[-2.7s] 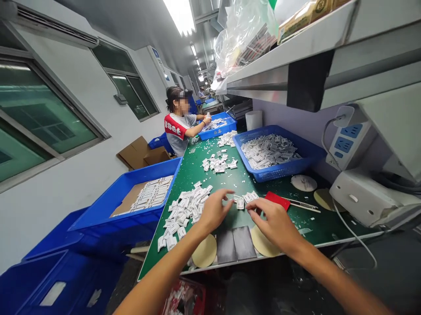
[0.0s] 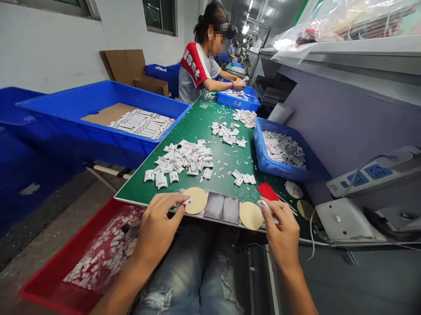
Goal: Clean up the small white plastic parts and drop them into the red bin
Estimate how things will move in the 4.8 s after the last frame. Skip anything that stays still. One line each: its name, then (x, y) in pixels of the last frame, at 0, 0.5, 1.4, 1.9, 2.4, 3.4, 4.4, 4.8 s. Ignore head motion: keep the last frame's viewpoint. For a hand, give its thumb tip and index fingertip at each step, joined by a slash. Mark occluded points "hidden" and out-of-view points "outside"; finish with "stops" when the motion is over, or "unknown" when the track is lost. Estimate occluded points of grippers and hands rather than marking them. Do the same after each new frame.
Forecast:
small white plastic part: (186, 202) (196, 196) (194, 199) (196, 198) (173, 188) (193, 195) (198, 193) (199, 191)
small white plastic part: (263, 205) (251, 207) (250, 211) (250, 211) (263, 218) (257, 214) (255, 207) (265, 211)
left hand: (184, 203)/(188, 198) (192, 197)/(194, 200) (190, 197)/(192, 201) (189, 200)/(193, 205) (176, 186)/(176, 182) (191, 194)/(191, 201) (193, 195)/(194, 201) (201, 193)/(206, 187)
right hand: (264, 212)/(260, 205) (254, 209)/(249, 205) (257, 213)/(252, 210) (256, 217)/(252, 214) (264, 218)/(265, 213) (259, 215)/(256, 217) (257, 212)/(255, 217) (267, 213)/(261, 204)

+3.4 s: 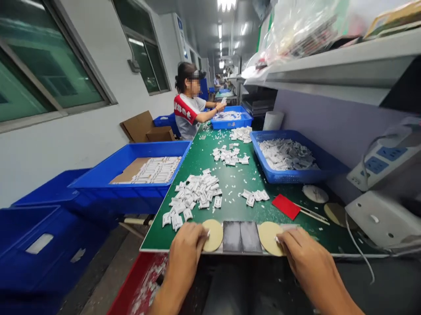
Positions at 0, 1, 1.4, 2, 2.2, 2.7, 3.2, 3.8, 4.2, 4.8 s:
small white plastic part: (207, 233) (212, 229) (210, 228) (210, 233) (209, 236) (208, 242) (211, 226) (214, 227) (209, 263) (215, 220)
small white plastic part: (278, 239) (274, 231) (282, 235) (280, 241) (273, 238) (276, 243) (271, 230) (271, 230) (284, 256) (269, 225)
left hand: (205, 232)/(206, 239) (207, 232)/(210, 238) (212, 229)/(216, 222) (208, 235)/(211, 236) (206, 240)/(212, 240) (208, 235)/(210, 241) (208, 236)/(211, 238) (212, 235)/(214, 239) (210, 250)/(210, 244) (209, 231)/(208, 230)
right hand: (281, 240)/(280, 243) (279, 237)/(279, 243) (284, 237)/(275, 227) (284, 244)/(276, 241) (280, 245)/(275, 240) (280, 238)/(277, 241) (281, 239)/(280, 246) (279, 236)/(280, 245) (287, 246)/(281, 240) (275, 236)/(272, 237)

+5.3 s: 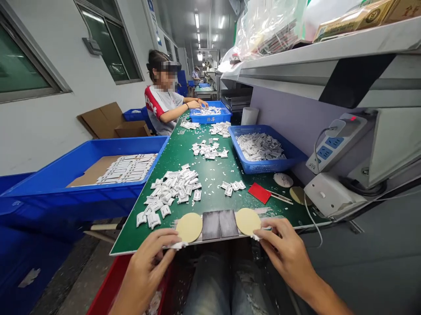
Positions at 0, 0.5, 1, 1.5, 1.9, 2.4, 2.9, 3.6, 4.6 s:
small white plastic part: (178, 245) (182, 218) (188, 219) (189, 212) (209, 211) (209, 203) (209, 195) hidden hidden
small white plastic part: (255, 236) (257, 216) (249, 218) (249, 201) (230, 209) (252, 225) (234, 193) hidden hidden
small white plastic part: hidden hidden hidden hidden hidden hidden hidden (192, 179) (178, 210)
small white plastic part: hidden hidden hidden hidden hidden hidden hidden (198, 194) (251, 202)
left hand: (178, 240)/(181, 235) (185, 221)/(187, 215) (194, 216)/(193, 213) (190, 216)/(190, 215) (214, 216)/(213, 212) (191, 221)/(192, 226) (216, 200)/(214, 196) (193, 181)/(192, 178) (179, 212)/(183, 209)
right hand: (262, 231)/(254, 228) (257, 213)/(252, 205) (250, 205)/(248, 203) (248, 207)/(247, 208) (229, 212)/(229, 211) (249, 221)/(249, 226) (233, 196)/(232, 195) (201, 196)/(201, 191) (252, 212)/(247, 207)

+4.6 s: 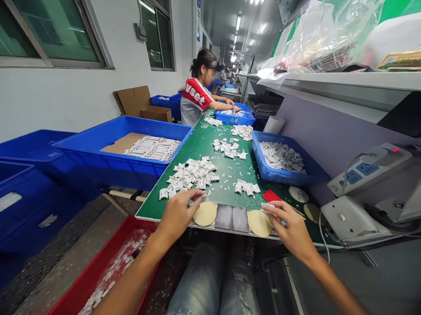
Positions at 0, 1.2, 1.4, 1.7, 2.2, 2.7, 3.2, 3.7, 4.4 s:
small white plastic part: (199, 196) (213, 200) (199, 232) (211, 197) (209, 205) (213, 200) (209, 210) (191, 213) (208, 208)
small white plastic part: (267, 207) (259, 211) (269, 240) (259, 213) (260, 217) (258, 211) (260, 218) (277, 226) (264, 225)
left hand: (201, 198)/(203, 196) (208, 210)/(207, 212) (199, 226)/(200, 221) (210, 199)/(211, 197) (207, 209)/(207, 212) (209, 208)/(208, 210) (208, 211)/(208, 213) (191, 216)/(192, 213) (214, 209)/(212, 205)
right hand: (268, 216)/(262, 211) (265, 222)/(262, 223) (276, 238)/(269, 228) (265, 214)/(262, 209) (266, 223)/(263, 224) (264, 220)/(262, 222) (265, 220)/(263, 221) (278, 230)/(275, 225) (265, 224)/(261, 220)

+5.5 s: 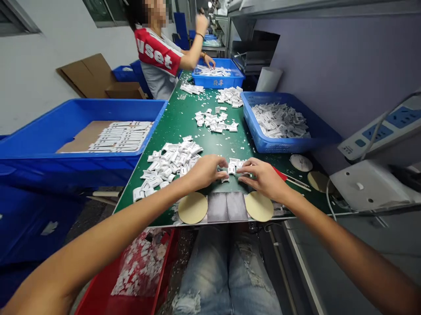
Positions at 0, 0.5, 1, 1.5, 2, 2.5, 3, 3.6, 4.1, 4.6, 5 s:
small white plastic part: hidden hidden hidden hidden (195, 206) (194, 212) (172, 190) (195, 202) (196, 194) (173, 219) (176, 210)
small white plastic part: hidden hidden hidden (202, 142) (259, 198) (263, 210) (275, 188) (257, 201) (254, 191) (282, 206) (277, 199)
left hand: (227, 174)/(223, 167) (210, 155)/(209, 158) unknown
right hand: (241, 178)/(237, 173) (214, 148)/(209, 142) (203, 147)/(194, 143) (202, 145)/(199, 144) (260, 193)/(255, 193) (267, 202)/(265, 205) (274, 194)/(268, 185) (263, 203)/(258, 204) (262, 203)/(260, 204) (283, 209)/(279, 199) (278, 206)/(272, 196)

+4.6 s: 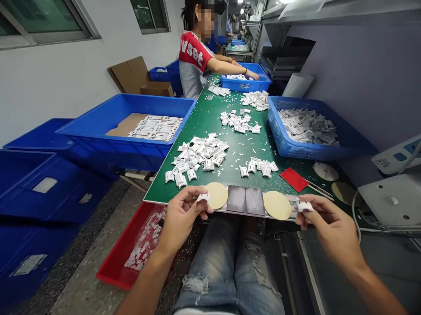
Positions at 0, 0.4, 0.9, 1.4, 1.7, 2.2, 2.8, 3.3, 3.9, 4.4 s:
small white plastic part: (203, 199) (206, 192) (216, 192) (212, 194) (214, 187) (213, 178) (244, 166) hidden hidden hidden
small white plastic part: (305, 207) (300, 199) (286, 197) (288, 201) (282, 203) (289, 180) (258, 168) hidden hidden hidden
small white plastic part: hidden hidden hidden hidden hidden hidden hidden (169, 177) (138, 198) (214, 188)
small white plastic part: hidden hidden hidden hidden hidden hidden hidden (178, 182) (179, 164) (270, 197)
left hand: (208, 198)/(206, 193) (208, 194)/(204, 183) (219, 196)/(220, 189) (218, 196)/(215, 195) (219, 184)/(216, 181) (219, 188)/(215, 185) (246, 170)/(246, 162) (171, 180)/(169, 162) (145, 193)/(144, 189) (215, 190)/(218, 188)
right hand: (305, 208)/(301, 199) (300, 205)/(295, 196) (284, 199)/(279, 190) (283, 201)/(279, 195) (282, 191)/(284, 190) (282, 190)/(284, 189) (258, 171)/(257, 167) (182, 185)/(186, 177) (177, 166)/(181, 163) (273, 199)/(269, 196)

